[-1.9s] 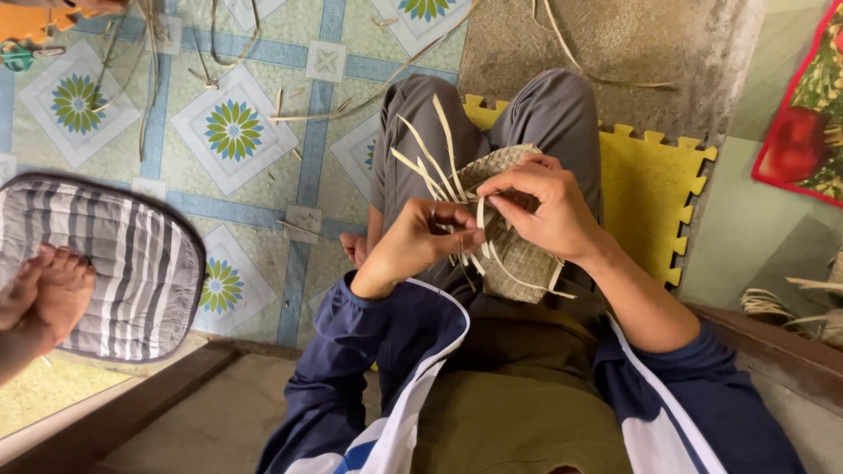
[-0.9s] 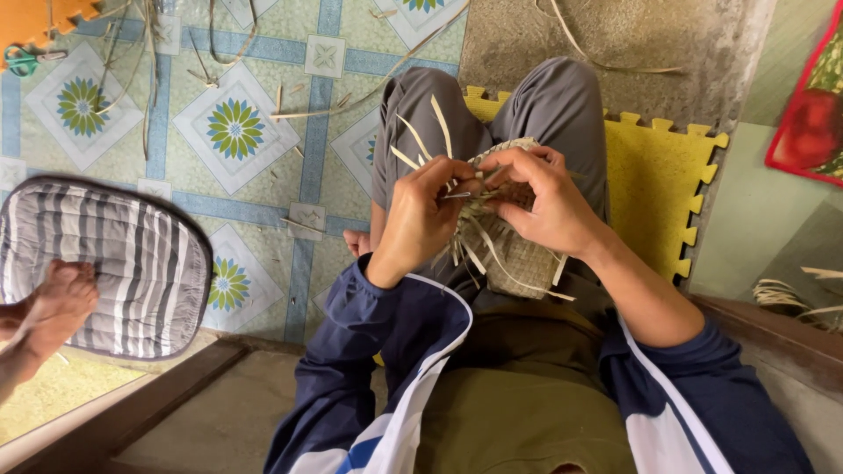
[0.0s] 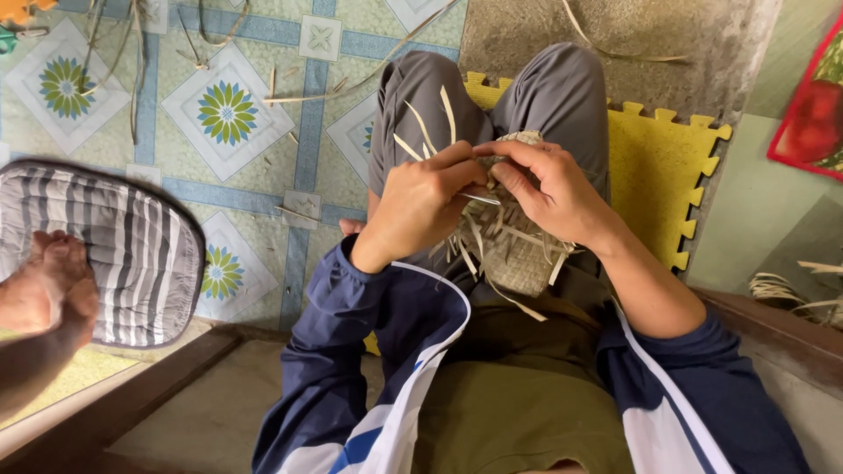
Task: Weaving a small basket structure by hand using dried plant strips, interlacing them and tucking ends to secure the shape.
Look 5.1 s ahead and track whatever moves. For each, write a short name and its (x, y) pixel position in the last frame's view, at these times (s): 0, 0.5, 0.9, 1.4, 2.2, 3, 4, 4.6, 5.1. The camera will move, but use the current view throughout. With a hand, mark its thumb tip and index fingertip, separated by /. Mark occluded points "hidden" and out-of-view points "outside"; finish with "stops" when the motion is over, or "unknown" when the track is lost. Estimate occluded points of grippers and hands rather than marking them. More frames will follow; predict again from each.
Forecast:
thin metal weaving tool with pink handle: (474, 198) (483, 183) (492, 189) (497, 191) (449, 215) (433, 193) (416, 201) (413, 185) (450, 195)
left hand: (474, 187)/(477, 191) (476, 180)/(476, 184) (482, 187)/(481, 189) (488, 182)/(490, 187) (474, 215)/(477, 183) (496, 212)/(494, 207) (471, 219)/(468, 219) (491, 201)/(496, 199) (491, 197)/(487, 205)
right hand: (496, 165)/(474, 150) (489, 202)/(482, 165) (492, 206)/(492, 164) (491, 209)/(494, 160) (496, 185)/(495, 178) (511, 211)/(513, 194) (532, 193)/(528, 184) (511, 204)/(518, 189) (505, 197)/(507, 194)

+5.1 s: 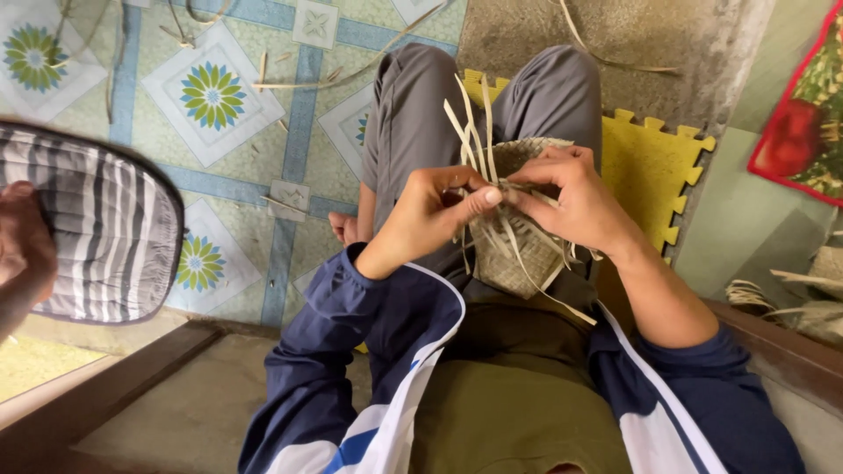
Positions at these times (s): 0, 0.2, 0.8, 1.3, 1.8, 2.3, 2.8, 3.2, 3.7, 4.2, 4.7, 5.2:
small woven straw basket: (522, 221) (523, 219) (531, 221) (532, 214) (543, 213) (534, 214) (528, 215) (519, 225) (532, 219) (545, 221) stops
thin metal weaving tool with pink handle: (454, 192) (457, 192) (463, 191) (461, 205) (467, 197) (476, 239) (449, 242) (454, 214) (473, 192) (491, 171) (491, 174) (479, 192)
left hand: (497, 196)/(491, 204) (497, 202)/(487, 226) (503, 191)/(510, 185) (496, 184)/(505, 188) (517, 196)/(492, 154) (484, 205)/(504, 204) (477, 202)/(500, 205) (503, 202)/(506, 199) (522, 204)/(533, 199) (566, 181)/(574, 177) (559, 185)/(575, 182) (541, 194)/(558, 194)
right hand: (505, 197)/(507, 195) (499, 199)/(498, 196) (498, 204)/(498, 192) (500, 195)/(491, 183) (507, 191)/(507, 184) (540, 194)/(537, 189) (542, 200)/(541, 194) (546, 201)/(545, 196) (579, 223)/(560, 200) (615, 188)/(613, 187) (611, 193)/(612, 198) (595, 206)/(598, 211)

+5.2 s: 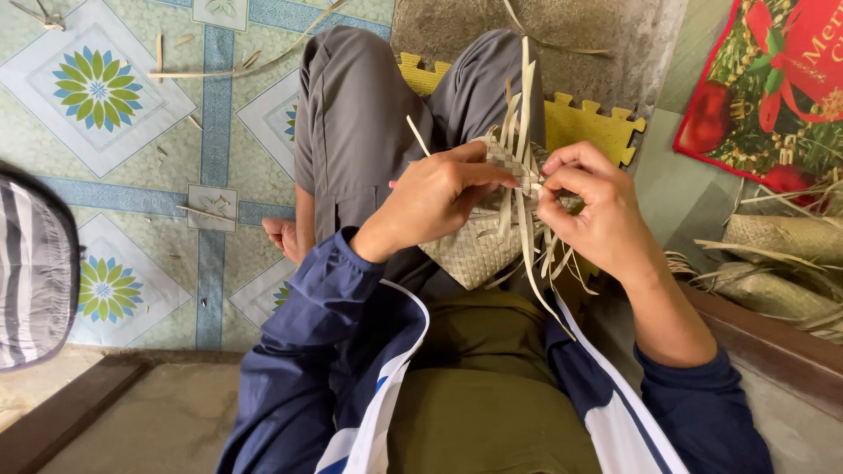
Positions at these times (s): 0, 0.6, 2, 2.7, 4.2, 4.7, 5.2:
small woven straw basket: (493, 216) (482, 223) (485, 172) (494, 167) (501, 198) (500, 199) (508, 199)
thin metal weaving tool with pink handle: (428, 186) (502, 162) (469, 195) (480, 199) (404, 228) (402, 229) (408, 241)
left hand: (493, 185)/(510, 183) (511, 187)/(511, 181) (481, 199)/(492, 192) (495, 201)/(503, 190) (474, 196)/(466, 199) (460, 202)/(477, 206) (457, 203)/(474, 207)
right hand: (545, 194)/(548, 198) (533, 203)/(534, 208) (504, 190)/(503, 181) (506, 198)/(503, 198) (520, 197)/(508, 167) (511, 195)/(503, 156) (511, 195)/(504, 158)

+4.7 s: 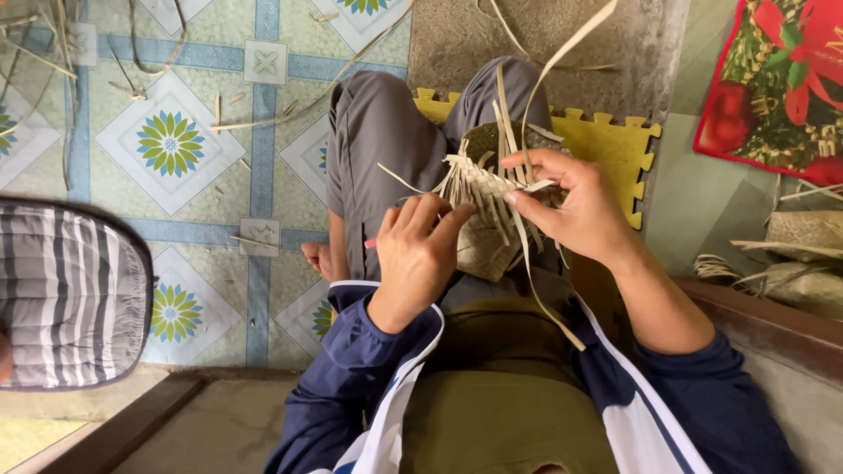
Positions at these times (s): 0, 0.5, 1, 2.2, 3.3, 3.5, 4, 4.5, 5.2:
thin metal weaving tool with pink handle: (406, 234) (413, 245) hidden (451, 193) (422, 175) (428, 183) (483, 178) hidden hidden
left hand: (457, 207)/(474, 210) (456, 209)/(473, 212) (479, 204)/(481, 203) (513, 183)/(511, 182) (484, 177)/(486, 182) (489, 188)/(483, 179) (499, 189)/(506, 185) (466, 212)/(461, 212) (475, 200)/(465, 209)
right hand: (511, 200)/(499, 163) (511, 199)/(499, 165) (512, 195)/(504, 160) (559, 177)/(566, 176) (525, 189)/(531, 186) (518, 188)/(524, 184) (504, 193)/(509, 191) (495, 207)/(506, 202) (493, 202)/(499, 201)

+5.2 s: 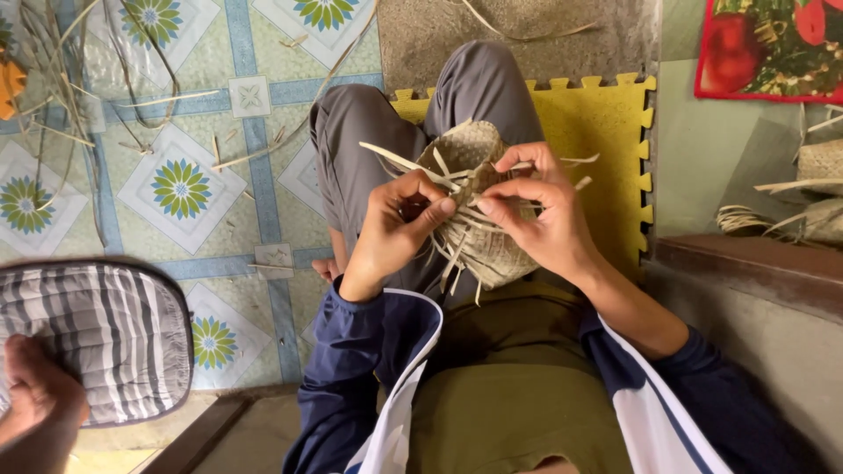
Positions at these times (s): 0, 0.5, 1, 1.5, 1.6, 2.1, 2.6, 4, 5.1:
left hand: (455, 204)/(447, 214) (460, 208)/(453, 214) (456, 188)/(452, 186) (478, 208)/(479, 191) (474, 204)/(477, 194) (471, 197)/(463, 193) (471, 197)/(461, 199) (469, 203)/(458, 202) (487, 196)/(479, 192)
right hand: (478, 202)/(485, 198) (477, 201)/(485, 193) (486, 228)/(486, 197) (473, 237)/(469, 217) (481, 210)/(478, 186) (481, 200)/(492, 192) (488, 188)/(488, 188) (493, 188)/(477, 193) (502, 204)/(501, 202)

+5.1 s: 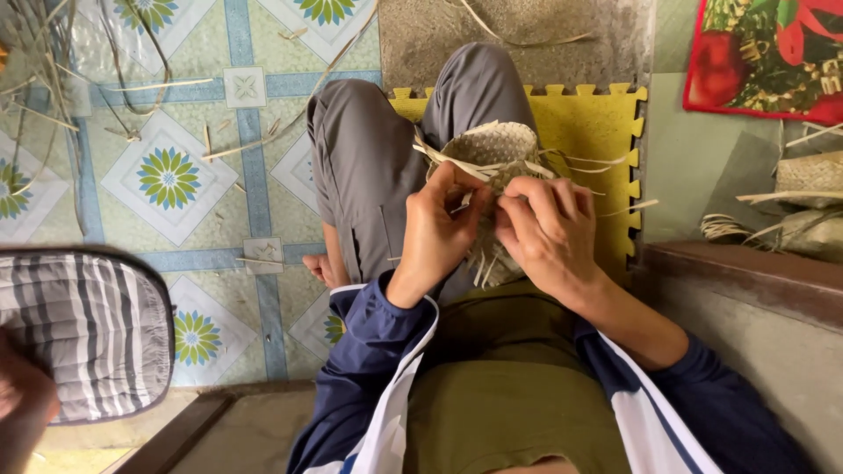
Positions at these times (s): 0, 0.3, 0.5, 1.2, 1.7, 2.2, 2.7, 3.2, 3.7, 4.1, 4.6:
small woven straw basket: (493, 192) (488, 192) (500, 201) (480, 204) (478, 209) (480, 202) (490, 213) (491, 216) (498, 220) (485, 219) (486, 218)
thin metal weaving tool with pink handle: hidden hidden (449, 203) (441, 211) (436, 194) (445, 207) (455, 220) (455, 212) (476, 209) (471, 195) (473, 201)
left hand: (488, 192)/(481, 188) (486, 198)/(479, 194) (489, 208)/(479, 195) (477, 221)/(460, 202) (475, 219)/(465, 196) (486, 210)/(448, 138) (468, 208)/(470, 189) (482, 209)/(495, 196) (493, 215)/(503, 200) (488, 201)/(494, 190) (492, 205)/(500, 191)
right hand: (502, 201)/(502, 199) (492, 229)/(497, 225) (505, 201)/(512, 165) (490, 212)/(510, 220) (496, 186)/(498, 187) (507, 176)/(504, 168) (499, 201)/(491, 182) (496, 192)/(497, 159) (496, 81)/(497, 81) (502, 161)/(484, 163) (530, 186)/(519, 185)

